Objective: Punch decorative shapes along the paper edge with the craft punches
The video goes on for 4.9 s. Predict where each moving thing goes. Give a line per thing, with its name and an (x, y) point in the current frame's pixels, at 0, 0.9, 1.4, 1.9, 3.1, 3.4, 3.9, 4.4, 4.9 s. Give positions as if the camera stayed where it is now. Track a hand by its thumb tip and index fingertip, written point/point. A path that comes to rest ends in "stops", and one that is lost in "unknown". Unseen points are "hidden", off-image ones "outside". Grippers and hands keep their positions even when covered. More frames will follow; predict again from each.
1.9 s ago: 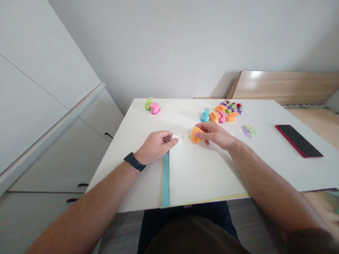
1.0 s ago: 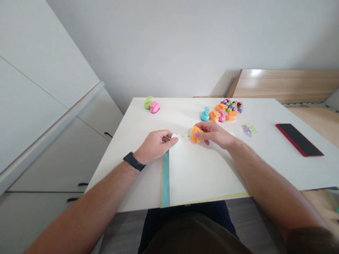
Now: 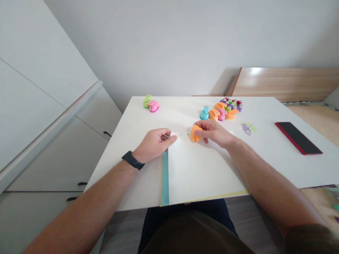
orange craft punch: (195, 133) (196, 133) (195, 133) (201, 122) (206, 118) (205, 117) (206, 114) (205, 120) (208, 116)
left hand: (179, 138)/(172, 143) (178, 138)/(172, 143) (179, 139)/(172, 144) (179, 139)/(172, 144) (178, 140)/(171, 144) (180, 143)/(175, 147) (184, 157)/(183, 159) (182, 154)/(181, 156) (183, 154)/(181, 156)
right hand: (193, 132)/(193, 133) (193, 130)/(193, 134) (192, 132)/(192, 132) (201, 117)/(200, 120) (215, 104)/(204, 120) (212, 106)/(205, 119) (212, 106)/(208, 115) (209, 109)/(209, 119) (215, 103)/(210, 115)

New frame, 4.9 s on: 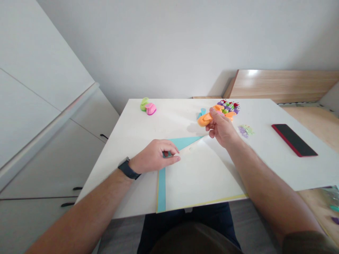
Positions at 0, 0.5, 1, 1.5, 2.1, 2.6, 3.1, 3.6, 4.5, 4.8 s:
orange craft punch: (204, 120) (199, 119) (193, 124) (189, 123) (189, 123) (189, 123) (189, 123) (189, 123) (197, 113) (200, 112)
left hand: (180, 159)/(178, 160) (180, 160)/(178, 161) (179, 159)/(178, 161) (179, 159)/(178, 161) (179, 159)/(178, 161) (179, 159)/(178, 160) (179, 157)/(176, 159) (177, 150)/(172, 153) (175, 150)/(168, 154) (175, 150)/(169, 154)
right hand: (212, 108)/(207, 119) (201, 117)/(203, 117) (194, 120)/(199, 127) (200, 130)/(204, 132) (204, 135)/(203, 137) (230, 126)/(230, 127) (249, 126)/(249, 128) (207, 123)/(208, 116) (195, 112)/(197, 108) (195, 110)/(201, 103)

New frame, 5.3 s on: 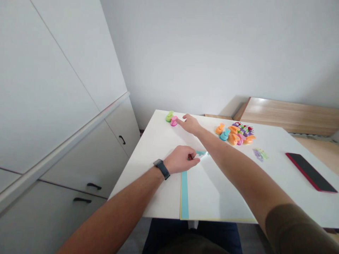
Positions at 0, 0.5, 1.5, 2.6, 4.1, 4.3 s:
large pink craft punch: (174, 121) (176, 122) (219, 138) (220, 140) (220, 144) (220, 144)
white paper sheet: (217, 184) (213, 186) (221, 184) (223, 184) stops
left hand: (199, 160)/(192, 163) (198, 161)/(191, 163) (200, 159)/(194, 162) (200, 156)/(194, 158) stops
right hand: (176, 119)/(183, 118) (174, 121)/(177, 123) (227, 133)/(221, 135) (229, 138)/(222, 138) (224, 141)/(219, 138) (224, 141)/(219, 138)

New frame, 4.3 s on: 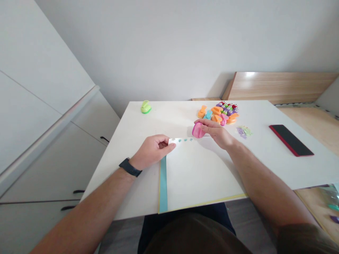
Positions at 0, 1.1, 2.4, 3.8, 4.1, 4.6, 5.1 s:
large pink craft punch: (199, 130) (198, 130) (198, 130) (197, 137) stops
right hand: (200, 127)/(196, 124) (200, 126)/(196, 125) (200, 127)/(196, 124) (198, 129)/(193, 133) (195, 128)/(193, 134) stops

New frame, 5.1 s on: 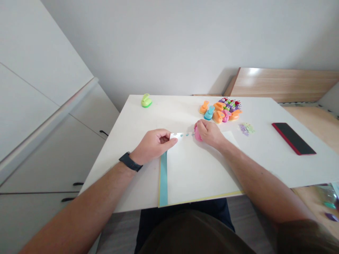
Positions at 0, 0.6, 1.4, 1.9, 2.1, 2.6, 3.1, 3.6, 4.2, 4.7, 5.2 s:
right hand: (198, 122)/(196, 131) (199, 121)/(196, 130) (199, 122)/(195, 131) (200, 120)/(196, 129) (200, 120)/(196, 129) (200, 118)/(195, 128) (201, 115)/(195, 126) stops

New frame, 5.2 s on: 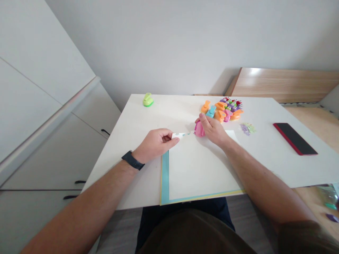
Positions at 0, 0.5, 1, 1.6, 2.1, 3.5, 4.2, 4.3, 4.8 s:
right hand: (200, 115)/(196, 125) (194, 122)/(197, 125) (197, 125)/(202, 126) (199, 120)/(203, 124) stops

